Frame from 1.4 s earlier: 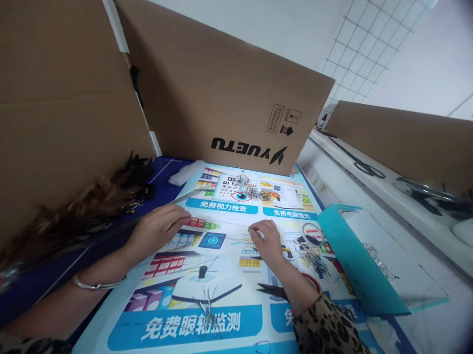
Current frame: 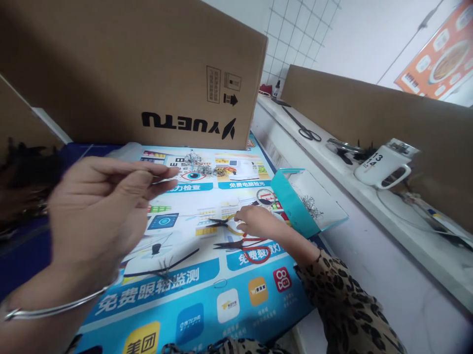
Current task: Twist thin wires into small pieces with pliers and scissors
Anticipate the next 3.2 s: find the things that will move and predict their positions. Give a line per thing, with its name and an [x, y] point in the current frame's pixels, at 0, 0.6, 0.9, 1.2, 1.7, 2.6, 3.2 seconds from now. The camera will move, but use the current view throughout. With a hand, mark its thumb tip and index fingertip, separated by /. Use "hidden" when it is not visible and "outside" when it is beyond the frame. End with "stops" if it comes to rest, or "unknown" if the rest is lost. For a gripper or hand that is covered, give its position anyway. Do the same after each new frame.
yellow-handled needle-nose pliers: [228, 223] [224, 221] [227, 213] [230, 189] [209, 184] [216, 185] [216, 190]
thin silver wire: [174, 178] [200, 174] [186, 163] [184, 162] [183, 173] [190, 176] [185, 180]
left hand: [157, 173]/[157, 172] [189, 173]/[193, 171] [176, 166]/[180, 163] [174, 165]/[178, 162] [181, 173]/[188, 170] [186, 177]/[194, 174] [179, 181]/[192, 177]
right hand: [239, 226]/[236, 226] [233, 231]/[228, 222] [232, 219]/[227, 213] [226, 198]/[226, 186] [200, 195]/[209, 176] [210, 194]/[217, 184] [210, 198]/[215, 191]

